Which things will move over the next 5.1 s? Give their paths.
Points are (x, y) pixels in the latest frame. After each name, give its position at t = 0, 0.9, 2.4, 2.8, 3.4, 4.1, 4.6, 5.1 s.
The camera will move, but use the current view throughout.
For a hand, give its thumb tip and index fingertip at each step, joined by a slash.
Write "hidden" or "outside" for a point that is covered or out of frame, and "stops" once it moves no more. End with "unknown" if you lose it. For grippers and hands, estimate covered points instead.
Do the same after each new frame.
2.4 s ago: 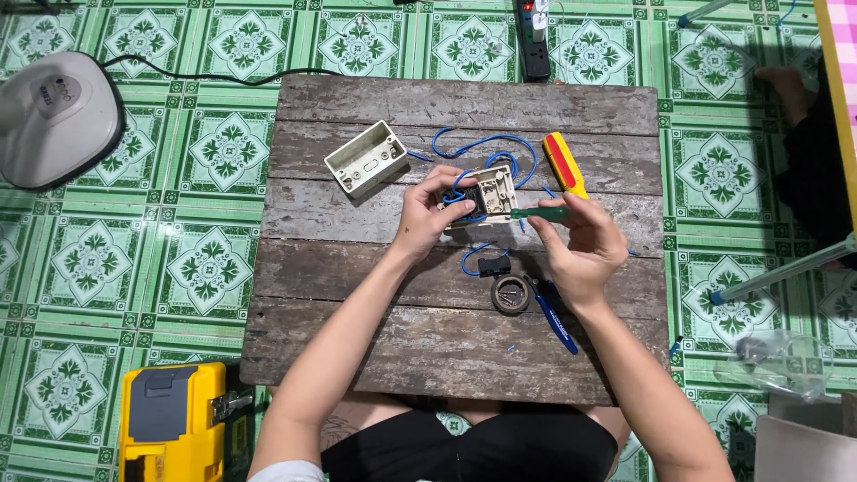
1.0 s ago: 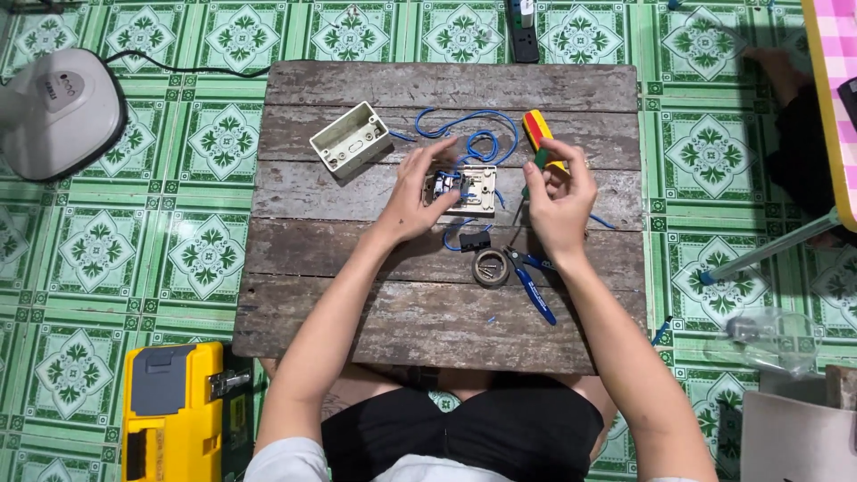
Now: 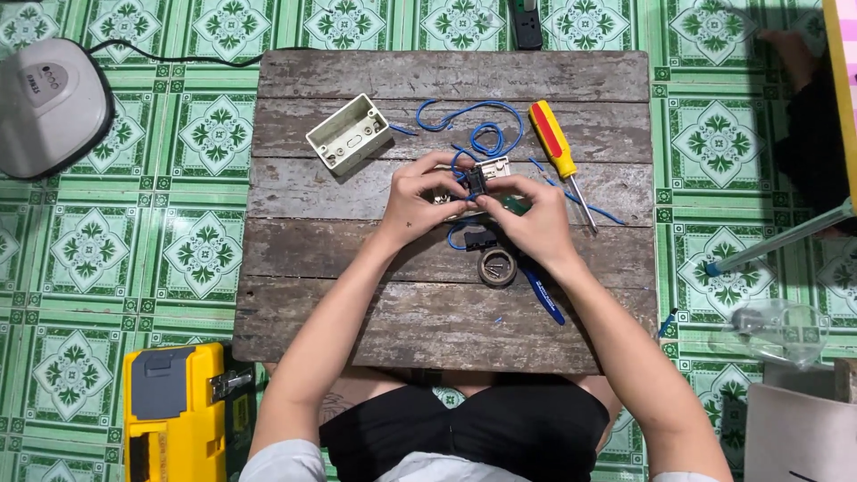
green-handled screwdriver: (514, 204) (548, 166) (533, 176) (550, 188) (539, 191) (543, 187) (543, 190) (560, 180)
black plastic terminal cover: (474, 179) (480, 183) (480, 180) (481, 178) (486, 173) (490, 186) (490, 178) (509, 165)
left hand: (474, 201)/(467, 196) (472, 192)/(466, 191) (469, 188)/(463, 188) (471, 188)/(466, 188) (475, 188)/(472, 187) (477, 196)/(466, 183) (466, 182)/(467, 182) (453, 177)/(460, 155)
right hand: (484, 202)/(486, 187) (550, 165)/(537, 145) (519, 178)/(552, 132) (509, 185)/(515, 166) (493, 192)/(500, 188) (510, 192)/(506, 185) (510, 190)/(507, 183) (528, 175)/(525, 168)

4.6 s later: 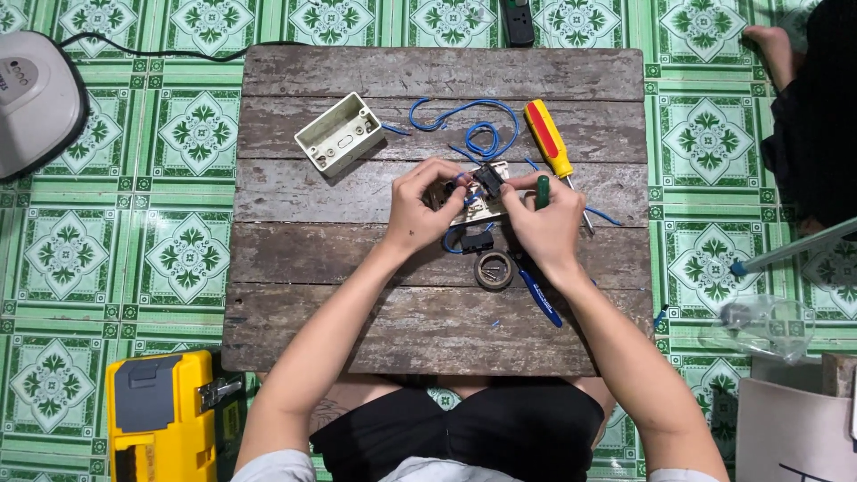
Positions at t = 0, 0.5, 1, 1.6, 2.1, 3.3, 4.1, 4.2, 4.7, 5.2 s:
white socket faceplate: (475, 197) (473, 193) (472, 197) (437, 177) (454, 178) (450, 171) stops
green-handled screwdriver: (542, 191) (559, 181) (552, 180) (549, 181) (543, 203) (534, 203) (530, 205) (531, 203) (533, 202) (544, 198)
black plastic terminal cover: (489, 179) (509, 166) (517, 168) (512, 174) (501, 184) (494, 186) (490, 189) (489, 189) (494, 188) (497, 182)
left hand: (464, 184)/(465, 185) (450, 179)/(457, 156) (446, 178)/(462, 180) (417, 146)/(426, 135) (481, 178)/(485, 151) (476, 181)/(482, 176) (471, 182)/(477, 183) (472, 183)/(478, 184) (477, 182)/(481, 186) (477, 186)/(482, 178)
right hand: (509, 192)/(506, 185) (527, 176)/(524, 169) (521, 177)/(522, 173) (521, 180)/(519, 174) (503, 187)/(506, 187) (496, 191)/(498, 188) (491, 192)/(494, 187) (491, 194)/(495, 188) (493, 192)/(496, 189) (497, 185)/(505, 180)

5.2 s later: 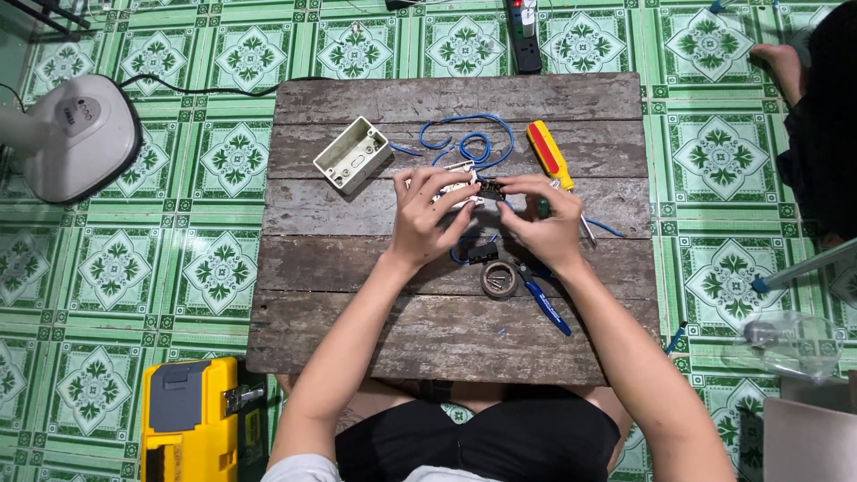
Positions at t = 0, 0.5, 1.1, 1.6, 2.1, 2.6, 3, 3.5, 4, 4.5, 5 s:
white socket faceplate: (447, 183) (447, 183) (447, 183) (447, 183) (445, 191) (450, 188) (460, 176) (474, 176) (474, 185) (476, 189) (453, 177)
green-handled screwdriver: (541, 208) (538, 213) (522, 212) (536, 197) (548, 190) (541, 189) (538, 189) (530, 193) (548, 207) (563, 198) (575, 175)
black plastic terminal cover: (490, 191) (488, 198) (485, 195) (504, 189) (513, 178) (525, 180) stops
left hand: (475, 198)/(480, 190) (474, 195)/(479, 194) (478, 199)/(481, 176) (415, 168)/(417, 147) (449, 187)/(436, 164) (451, 210)/(435, 177) (462, 199)/(436, 176) (476, 203)/(451, 176) (472, 204)/(445, 182) (471, 215)/(446, 180) (422, 161)/(431, 156)
right hand: (496, 197)/(502, 192) (492, 204)/(495, 197) (493, 203)/(494, 190) (515, 187)/(517, 182) (521, 179)/(530, 175) (535, 187)/(527, 173) (530, 189)/(520, 166) (523, 189)/(519, 174) (530, 201)/(548, 197) (547, 189)/(563, 188) (561, 164)/(579, 165)

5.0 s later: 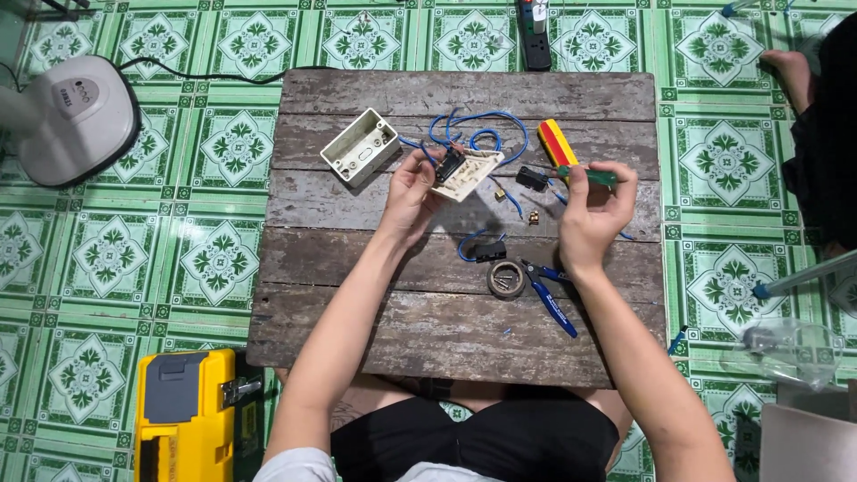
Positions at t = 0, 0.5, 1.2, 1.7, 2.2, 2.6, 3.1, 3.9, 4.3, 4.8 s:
white socket faceplate: (465, 173) (477, 177) (488, 179) (495, 176) (488, 175) (496, 181) stops
green-handled screwdriver: (588, 175) (577, 180) (513, 207) (521, 204) (510, 201) (515, 203) stops
left hand: (432, 155)/(441, 150) (441, 160)/(449, 158) (456, 167)/(465, 165) (467, 170)/(476, 168) (461, 178)/(466, 175) (467, 180)/(474, 180) (467, 179)/(474, 180) (469, 178)/(475, 178) (469, 179)/(476, 177) (460, 176)/(473, 176)
right hand: (574, 163)/(592, 165) (574, 172)/(577, 168) (505, 205)/(506, 199) (510, 200)/(511, 194) (509, 202)/(509, 193) (504, 208)/(511, 193) (508, 206)/(510, 201) stops

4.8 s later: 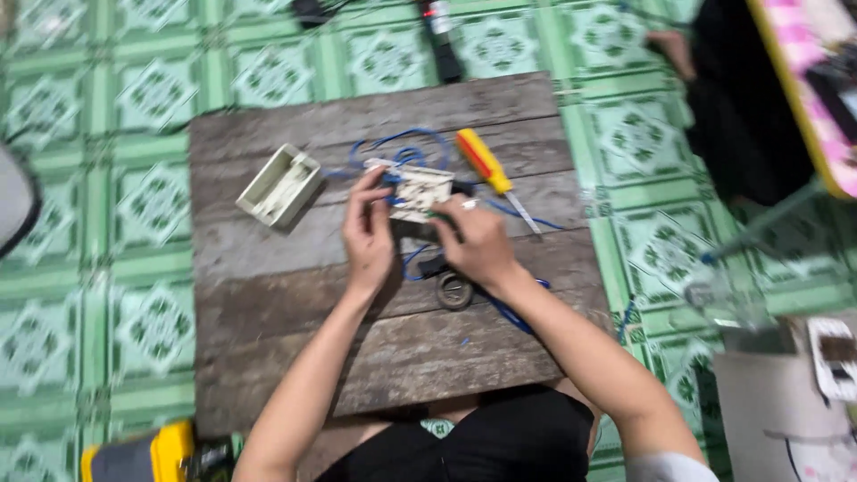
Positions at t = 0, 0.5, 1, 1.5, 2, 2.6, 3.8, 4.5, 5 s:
white socket faceplate: (414, 193) (413, 193) (414, 192) (414, 203) (429, 218) (423, 219) (433, 231) (433, 231) (420, 231)
green-handled screwdriver: (443, 217) (443, 217) (451, 219) (477, 204) (489, 215) (516, 212) (511, 191) (495, 192) (463, 208)
left hand: (382, 196)/(394, 194) (384, 197)/(397, 195) (388, 196)/(398, 194) (396, 204)/(394, 184) (426, 247)/(415, 201) (412, 240)/(396, 184) (525, 401)/(492, 425) (504, 458)/(529, 433) (416, 256)/(422, 196)
right hand: (434, 219)/(432, 210) (435, 219)/(433, 212) (433, 219)/(434, 214) (471, 209)/(466, 199) (479, 214)/(480, 193) (529, 211)/(521, 178) (512, 189)/(505, 168) (489, 188)/(491, 168) (449, 213)/(466, 171)

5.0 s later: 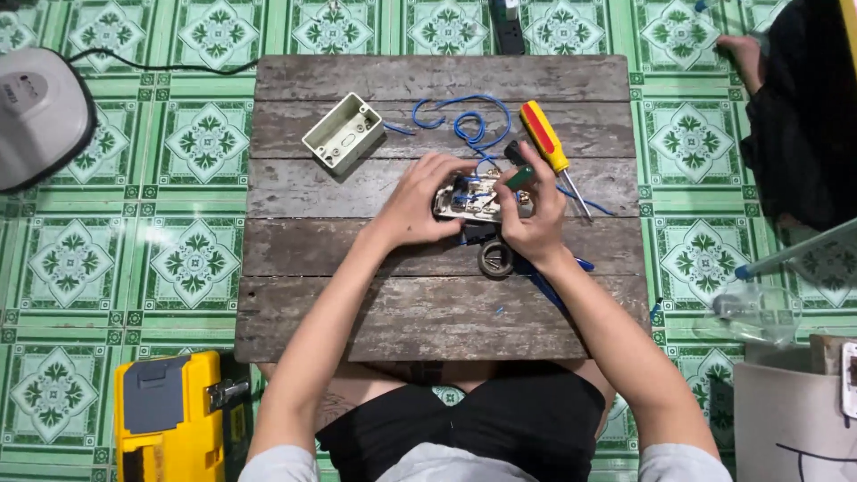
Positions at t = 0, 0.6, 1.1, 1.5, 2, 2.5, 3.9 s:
white socket faceplate: (470, 197) (474, 192) (430, 190) (437, 190) (437, 190) (435, 191) (468, 196)
green-handled screwdriver: (517, 179) (548, 155) outside outside outside (535, 160) (494, 182)
left hand: (459, 223)/(476, 164) (452, 210)/(458, 175) (397, 205)/(403, 172) (403, 206)/(410, 173) (405, 209)/(410, 172) (415, 205)/(414, 174) (455, 211)/(466, 196)
right hand: (501, 183)/(527, 142) (532, 163)/(542, 129) outside outside outside (528, 162)/(515, 153) (478, 192)/(508, 158)

